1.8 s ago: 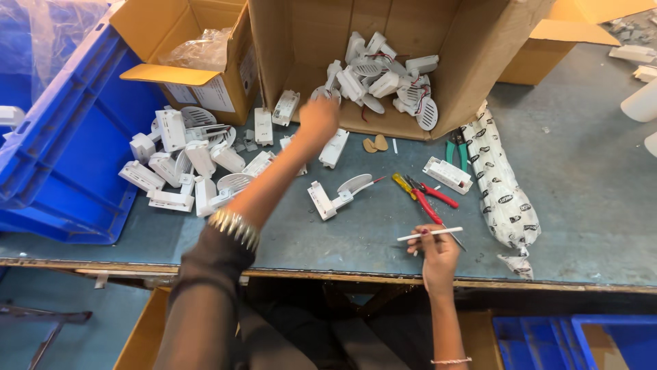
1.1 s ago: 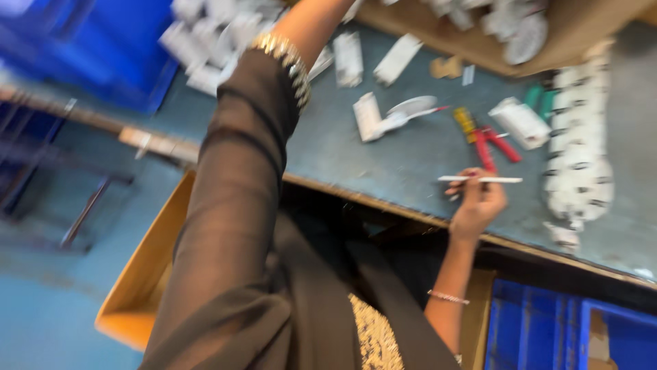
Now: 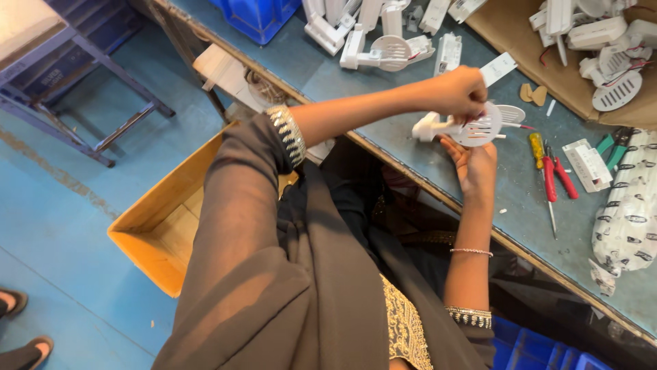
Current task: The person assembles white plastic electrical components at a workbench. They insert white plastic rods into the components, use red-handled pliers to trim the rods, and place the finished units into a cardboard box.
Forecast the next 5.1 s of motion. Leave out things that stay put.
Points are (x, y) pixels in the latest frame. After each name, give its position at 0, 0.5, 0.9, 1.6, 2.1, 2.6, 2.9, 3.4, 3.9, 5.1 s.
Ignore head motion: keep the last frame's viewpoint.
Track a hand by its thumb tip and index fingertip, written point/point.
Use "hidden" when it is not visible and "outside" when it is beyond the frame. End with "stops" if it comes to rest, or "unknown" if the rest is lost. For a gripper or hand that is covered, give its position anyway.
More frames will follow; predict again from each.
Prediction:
white plastic fixture with round slotted plate: (459, 126) (474, 142) (479, 142) (482, 139) (480, 139) (480, 138) (478, 140) (469, 137) (462, 134) (474, 140)
thin white plastic rod: (493, 137) (567, 176) (542, 179) (517, 180) (532, 159) (555, 178) (544, 173) (526, 177) (528, 170) (515, 163)
left hand: (482, 112)/(468, 116) (487, 156)/(494, 151) (485, 158)/(494, 154) (486, 161)/(479, 167) (481, 167)/(477, 171) (484, 167)/(477, 171) (480, 167)/(478, 170) (473, 170)/(476, 166) (482, 167)/(490, 152) (483, 144)/(483, 140)
right hand: (469, 136)/(461, 124) (556, 171)/(556, 169) (523, 170)/(527, 167) (507, 165)/(511, 155) (501, 170)/(496, 167) (520, 168)/(522, 165) (510, 166)/(510, 162) (494, 171)/(494, 162) (493, 168)/(493, 161) (485, 158)/(482, 154)

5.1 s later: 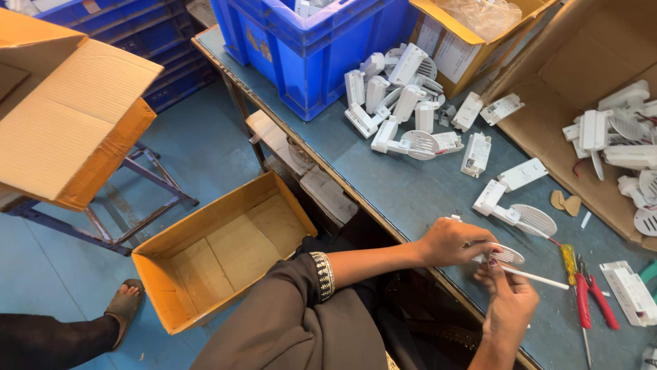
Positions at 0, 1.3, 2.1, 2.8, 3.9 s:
thin white plastic rod: (528, 275) (520, 275) (505, 269) (503, 270) (499, 272)

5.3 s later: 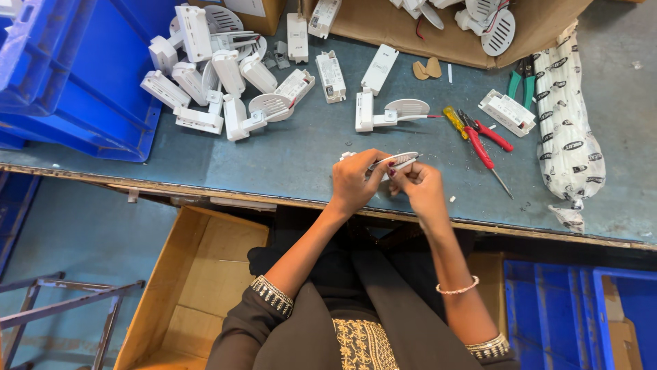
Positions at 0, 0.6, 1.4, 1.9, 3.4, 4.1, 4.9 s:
white plastic fixture with round slotted plate: (382, 160) (384, 163) (387, 177) (374, 170) (364, 167) stops
thin white plastic rod: (400, 166) (400, 172) (424, 180) (423, 175) stops
red-handled pliers: (479, 136) (479, 136) (479, 136) (479, 136) (445, 209) stops
left hand: (390, 160)/(389, 159) (390, 163)/(389, 161) (416, 186)/(421, 169) (430, 180)/(431, 176) (419, 176)/(422, 178) stops
right hand: (392, 170)/(390, 173) (409, 168)/(401, 164) (434, 177)/(428, 177) (464, 153)/(489, 125) (427, 216)/(429, 217) (427, 214)/(431, 215) (427, 208)/(433, 217)

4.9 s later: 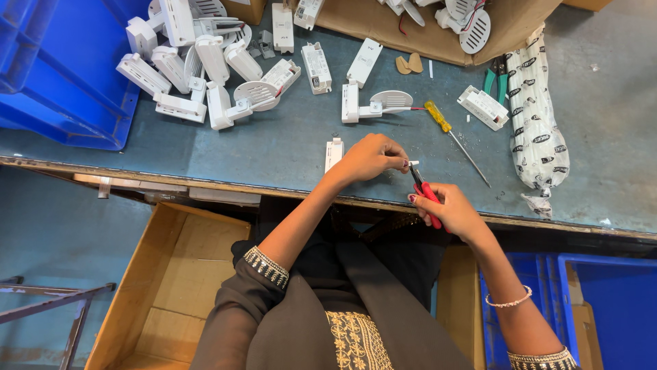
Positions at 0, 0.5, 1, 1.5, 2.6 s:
white plastic fixture with round slotted plate: (350, 157) (351, 157) (351, 158) (356, 157) (366, 156)
red-handled pliers: (427, 194) (426, 193) (426, 194) (470, 160) (494, 137)
left hand: (405, 164)/(406, 167) (406, 165)/(407, 167) (407, 163)/(407, 167) (408, 166)/(408, 168) (373, 134)/(384, 134)
right hand: (412, 198)/(418, 207) (412, 195)/(419, 205) (410, 198)/(414, 206) (448, 164)/(464, 152) (387, 155)/(383, 148)

